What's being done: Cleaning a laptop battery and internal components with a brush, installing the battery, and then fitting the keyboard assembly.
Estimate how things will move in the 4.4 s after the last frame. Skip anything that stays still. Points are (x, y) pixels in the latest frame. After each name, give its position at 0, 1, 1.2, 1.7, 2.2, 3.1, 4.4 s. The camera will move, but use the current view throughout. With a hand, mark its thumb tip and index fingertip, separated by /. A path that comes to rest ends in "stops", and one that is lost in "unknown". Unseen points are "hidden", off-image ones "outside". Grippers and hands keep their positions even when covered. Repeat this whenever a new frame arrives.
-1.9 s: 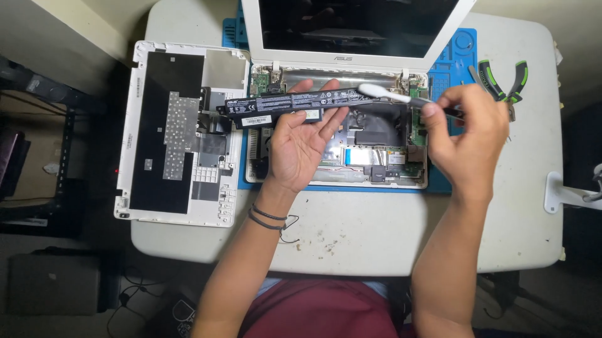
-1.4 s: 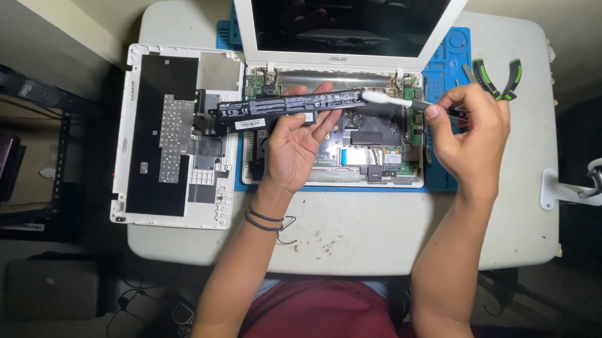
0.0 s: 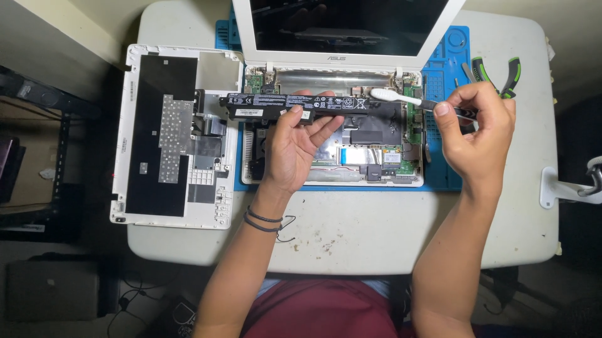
black laptop battery: (297, 104) (293, 105) (308, 109) (331, 118) (341, 126) (325, 120) (317, 128)
white and black toothbrush: (437, 107) (432, 113) (431, 106) (343, 121) (378, 110) (407, 120) (393, 127)
left hand: (299, 110)/(311, 95) (308, 115)/(309, 90) (328, 122)/(309, 80) (359, 137)/(340, 105) (355, 133)/(359, 110) (266, 121)/(302, 104) (233, 116)/(297, 120)
right hand: (441, 104)/(450, 111) (434, 108)/(448, 117) (433, 102)/(442, 111) (358, 118)/(347, 117) (389, 106)/(380, 104) (372, 122)/(382, 114) (400, 115)/(399, 127)

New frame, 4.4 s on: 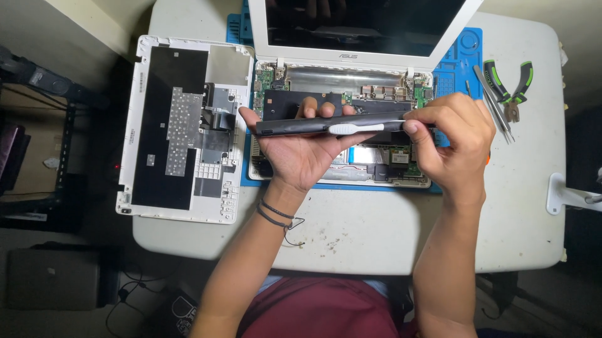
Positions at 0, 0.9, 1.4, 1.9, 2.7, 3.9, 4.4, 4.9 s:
black laptop battery: (327, 125) (336, 129) (343, 132) (334, 131) (333, 129) (336, 134) (322, 129) (320, 127)
white and black toothbrush: (404, 126) (366, 130) (352, 135) (381, 129) (380, 132) (379, 128) (417, 124) (439, 128)
left hand: (243, 110)/(308, 116) (251, 109)/(314, 117) (254, 111)/(318, 120) (246, 106)/(312, 121) (244, 104)/(308, 123) (251, 103)/(310, 129) (237, 103)/(299, 123) (235, 100)/(299, 117)
right hand: (412, 115)/(411, 126) (371, 123)/(372, 125) (357, 129)/(357, 128) (391, 117)/(393, 129) (389, 121)/(390, 133) (389, 117)/(393, 130) (429, 112)/(432, 130) (451, 110)/(461, 136)

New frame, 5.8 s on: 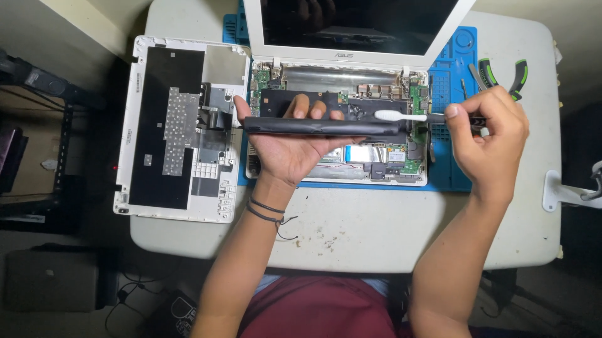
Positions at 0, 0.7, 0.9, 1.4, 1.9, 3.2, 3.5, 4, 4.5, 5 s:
black laptop battery: (318, 127) (330, 126) stops
white and black toothbrush: (442, 118) (410, 125) (408, 111) (367, 130) (373, 115) (392, 110) (398, 115) (384, 117) (411, 108) (394, 111)
left hand: (237, 100)/(294, 121) (260, 106)/(334, 79) (261, 105)/(339, 79) (265, 99)/(346, 83) (269, 98)/(349, 83) (269, 101)/(349, 80) (263, 100)/(341, 77) (264, 101)/(349, 81) (263, 102)/(339, 76) (266, 100)/(349, 83)
right hand: (454, 103)/(460, 123) (383, 124)/(398, 117) (413, 112)/(400, 111) (373, 121)/(377, 126) (377, 110)/(385, 113) (404, 104)/(404, 117) (409, 108)/(412, 121) (393, 110)/(396, 121) (421, 101)/(423, 115) (405, 104)/(407, 118)

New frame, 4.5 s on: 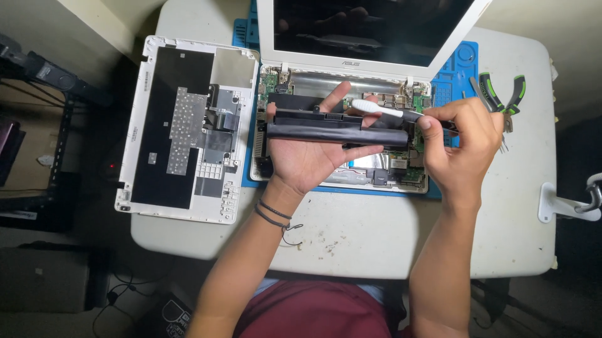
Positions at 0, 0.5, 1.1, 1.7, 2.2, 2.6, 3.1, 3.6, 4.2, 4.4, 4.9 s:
white and black toothbrush: (418, 117) (401, 120) (392, 128) (391, 127) (392, 128) (393, 125) (394, 126) (397, 126) (405, 130) (414, 119) (389, 131)
left hand: (274, 105)/(348, 84) (277, 103)/(358, 90) (276, 106)/(352, 89) (272, 102)/(325, 113) (278, 104)/(329, 113) (277, 105)/(328, 110) (277, 106)/(331, 112) (280, 107)/(332, 118) (277, 110)/(329, 115) (276, 108)/(329, 114) (272, 107)/(322, 116)
right hand: (428, 111)/(429, 124) (412, 113)/(414, 126) (403, 120)/(408, 133) (392, 124)/(400, 126) (398, 121)/(407, 129) (403, 116)/(408, 129) (404, 118)/(411, 131) (409, 117)/(414, 133) (417, 121)/(417, 135) (426, 112)/(426, 126) (390, 124)/(396, 127)

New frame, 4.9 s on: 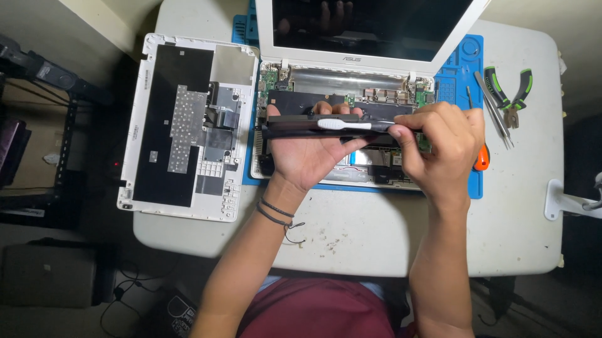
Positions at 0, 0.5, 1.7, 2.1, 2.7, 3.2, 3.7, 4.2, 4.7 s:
black laptop battery: (331, 128) (331, 127) (320, 122) (318, 120) (316, 120) (318, 120) (324, 121) (326, 128) (324, 130)
white and black toothbrush: (388, 127) (386, 117) (446, 118) (442, 131) (465, 116) (456, 129) (445, 137) stops
left hand: (270, 104)/(321, 112) (271, 103)/(318, 111) (263, 105)/(306, 112) (263, 103)/(309, 107) (258, 103)/(308, 102) (264, 98)/(310, 101) (269, 96)/(318, 102) (270, 95)/(313, 121) (268, 96)/(310, 121)
right hand: (390, 120)/(396, 122) (392, 116)/(397, 117) (458, 108)/(467, 130) (452, 120)/(461, 137) (477, 111)/(482, 125) (468, 135)/(460, 140) (450, 149)/(448, 156) (450, 143)/(449, 158) (379, 121)/(375, 126)

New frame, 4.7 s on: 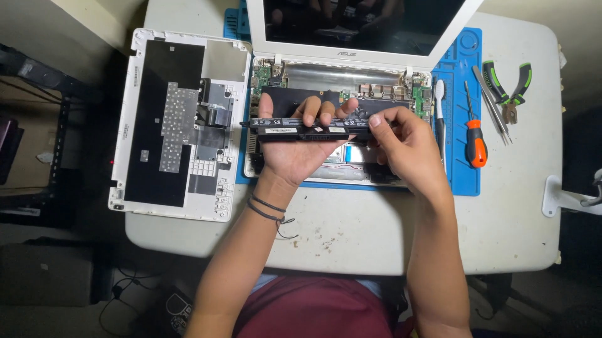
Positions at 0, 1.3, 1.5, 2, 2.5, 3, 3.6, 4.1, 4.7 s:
black laptop battery: (320, 129) (343, 76) stops
left hand: (261, 94)/(304, 120) (297, 77)/(303, 58) (298, 79)/(305, 59) (301, 85)/(311, 55) (304, 86)/(313, 59) (301, 86)/(310, 57) (294, 87)/(285, 70) (281, 86)/(277, 61) (289, 80)/(284, 70)
right hand: (376, 118)/(372, 123) (398, 77)/(397, 67) (396, 86)/(396, 66) (402, 82)/(398, 66) (396, 82)/(394, 67) (398, 83)/(394, 69) stops

